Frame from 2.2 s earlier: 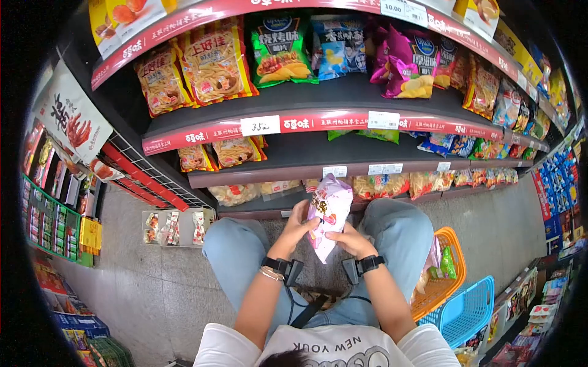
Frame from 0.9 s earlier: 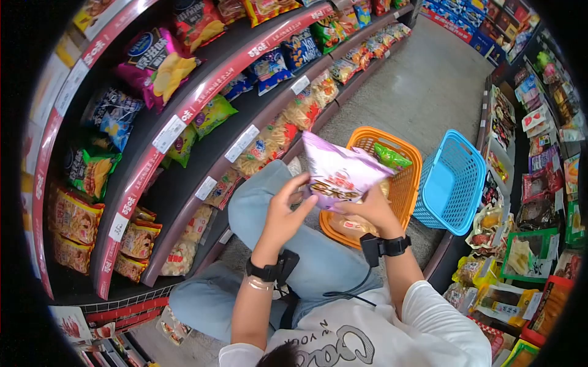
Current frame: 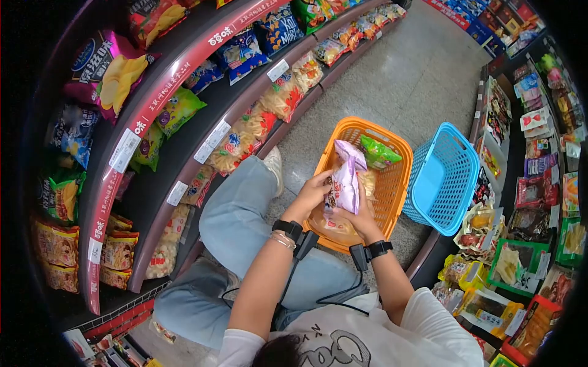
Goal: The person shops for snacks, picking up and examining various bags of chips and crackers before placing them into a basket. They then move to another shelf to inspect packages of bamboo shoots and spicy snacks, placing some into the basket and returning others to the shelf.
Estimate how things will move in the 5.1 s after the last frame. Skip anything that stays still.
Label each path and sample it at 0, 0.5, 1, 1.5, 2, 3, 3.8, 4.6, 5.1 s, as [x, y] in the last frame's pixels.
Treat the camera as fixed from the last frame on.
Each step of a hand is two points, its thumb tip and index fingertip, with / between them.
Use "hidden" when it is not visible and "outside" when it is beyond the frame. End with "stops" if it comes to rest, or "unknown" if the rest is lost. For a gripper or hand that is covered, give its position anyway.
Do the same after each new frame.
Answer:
lilac corn stick snack bag: [345, 186] [332, 178] [327, 184] [330, 186] [319, 202] [318, 200] [320, 210] stops
magenta Copico potato chip bag: [107, 73] [107, 73] [107, 73] [107, 73] [107, 73] [107, 73] [107, 73] [107, 70] [89, 77]
left hand: [331, 185]/[334, 173] [325, 190]/[327, 180] [318, 186]/[315, 176] [320, 192]/[323, 185] [319, 192]/[321, 185] [305, 186]/[307, 181] [167, 147]/[164, 132] [107, 102]/[86, 104] [80, 138]/[44, 147]
right hand: [335, 211]/[354, 177] [342, 188]/[340, 183] [332, 175]/[343, 165] [326, 200]/[338, 174] [319, 208]/[328, 183] [320, 211]/[315, 204] [194, 121]/[191, 115] [98, 73]/[120, 50] [74, 130]/[79, 100]

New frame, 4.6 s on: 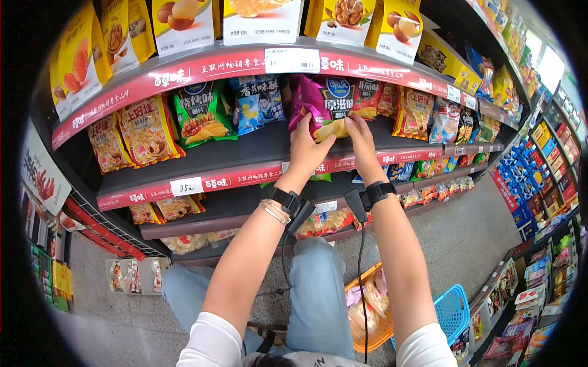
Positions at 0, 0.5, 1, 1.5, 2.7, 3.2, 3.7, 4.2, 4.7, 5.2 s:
magenta Copico potato chip bag: [325, 106] [344, 113] [275, 216] [263, 242] [247, 241] [261, 244] [272, 237] [405, 273] [430, 306] [410, 303]
left hand: [332, 137]/[308, 112] [333, 148]/[303, 109] [265, 233]/[247, 205] [260, 249]/[255, 234] [246, 240]/[239, 232] [249, 243]/[252, 236] [266, 258]/[254, 236] [387, 291]/[389, 259] [412, 316]/[422, 298] [392, 297]/[401, 287]
right hand: [349, 119]/[353, 114] [340, 142]/[346, 127] [281, 242]/[299, 199] [269, 253]/[272, 236] [266, 255]/[261, 242] [269, 256]/[273, 235] [276, 268]/[295, 238] [387, 295]/[413, 275] [413, 315]/[435, 313] [408, 312]/[419, 309]

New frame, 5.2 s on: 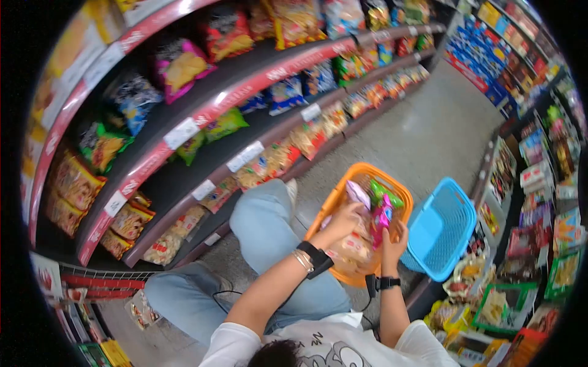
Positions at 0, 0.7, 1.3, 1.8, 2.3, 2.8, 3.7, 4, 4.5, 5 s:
blue banana crisp bag: [131, 101] [131, 101] [135, 99] [139, 98] [131, 114] [162, 107] [203, 97] [203, 105] [203, 101] [137, 98]
white and pink Hello Kitty snack bag: hidden hidden hidden hidden hidden [106, 108] [142, 90] [137, 92] [113, 116] [88, 186]
left hand: [355, 219]/[363, 204] [139, 146]/[136, 130] [127, 122]/[119, 115] [127, 110]/[121, 105] [123, 133]/[114, 131] [127, 123]/[122, 117] [141, 95]/[144, 83] [138, 92]/[137, 88] [113, 116]/[124, 113] [107, 201]/[103, 193]
right hand: [386, 230]/[398, 222] [164, 145]/[166, 124] [135, 111]/[147, 86] [142, 100]/[146, 85] [125, 132]/[135, 109] [150, 123]/[161, 105] [198, 108]/[213, 91] [200, 115]/[214, 99] [201, 112]/[211, 99] [127, 100]/[137, 82]

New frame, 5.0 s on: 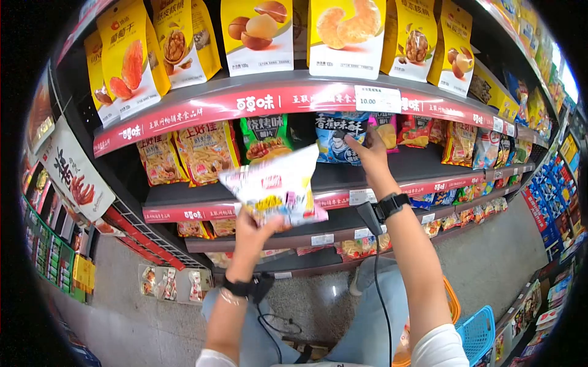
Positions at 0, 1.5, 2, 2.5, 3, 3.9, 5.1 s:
blue banana crisp bag: [342, 136] [313, 123] stops
white and pink Hello Kitty snack bag: [275, 190] [286, 240] [301, 255] [311, 252] [322, 247] [309, 254] [343, 296]
left hand: [280, 217]/[270, 201] [280, 250]/[280, 240] [293, 255]/[296, 255] [306, 260]/[304, 254] [306, 259]/[293, 249] [309, 261]/[304, 250] [328, 296]/[336, 287]
right hand: [348, 138]/[357, 125] [305, 246]/[309, 231] [310, 256]/[306, 249] [316, 262]/[314, 253] [321, 256]/[326, 246] [316, 263]/[315, 250] [357, 308]/[369, 281]

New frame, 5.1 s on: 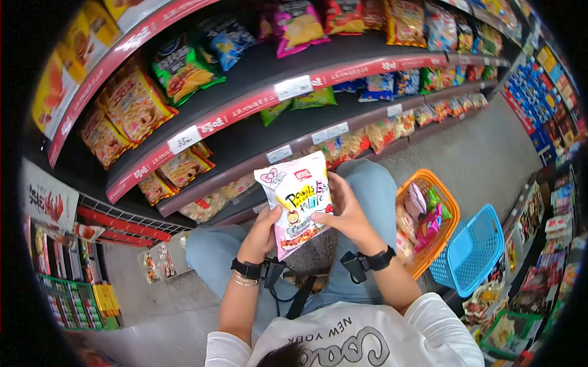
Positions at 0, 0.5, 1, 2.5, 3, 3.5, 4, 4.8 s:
white and pink Hello Kitty snack bag: [298, 203] [403, 203] [444, 225] [404, 195] stops
orange shopping basket: [421, 223] [421, 223] [421, 223] [401, 203] [402, 194] stops
left hand: [278, 205]/[291, 195] [390, 228]/[381, 195] [425, 221]/[424, 213] [377, 202]/[370, 201] [391, 199]/[388, 199] [396, 185]/[398, 188] [381, 117]/[392, 119] [384, 112]/[393, 115]
right hand: [314, 213]/[323, 178] [391, 229]/[401, 198] [437, 234]/[442, 227] [405, 244]/[414, 233] [426, 244]/[427, 243] [450, 271]/[462, 268] [439, 273]/[452, 264] [422, 278]/[439, 272]

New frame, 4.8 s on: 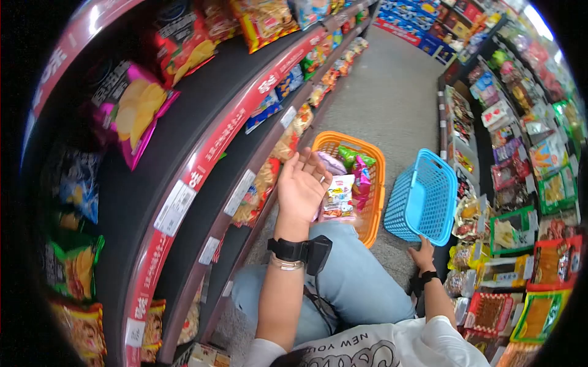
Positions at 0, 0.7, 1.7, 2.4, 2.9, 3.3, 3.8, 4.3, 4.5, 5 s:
left hand: [293, 156]/[306, 152] [363, 201]/[371, 202] [459, 190]/[459, 192] [488, 234]/[486, 235] [492, 248]/[489, 248] [474, 244]/[471, 244] [479, 282]/[478, 282] [474, 298]/[471, 300] [476, 288]/[474, 289] [491, 282]/[489, 284]
right hand: [409, 251]/[420, 235] [448, 283]/[457, 273] [491, 293]/[495, 288] [486, 325]/[493, 324] outside outside outside outside outside [456, 366]/[456, 363]

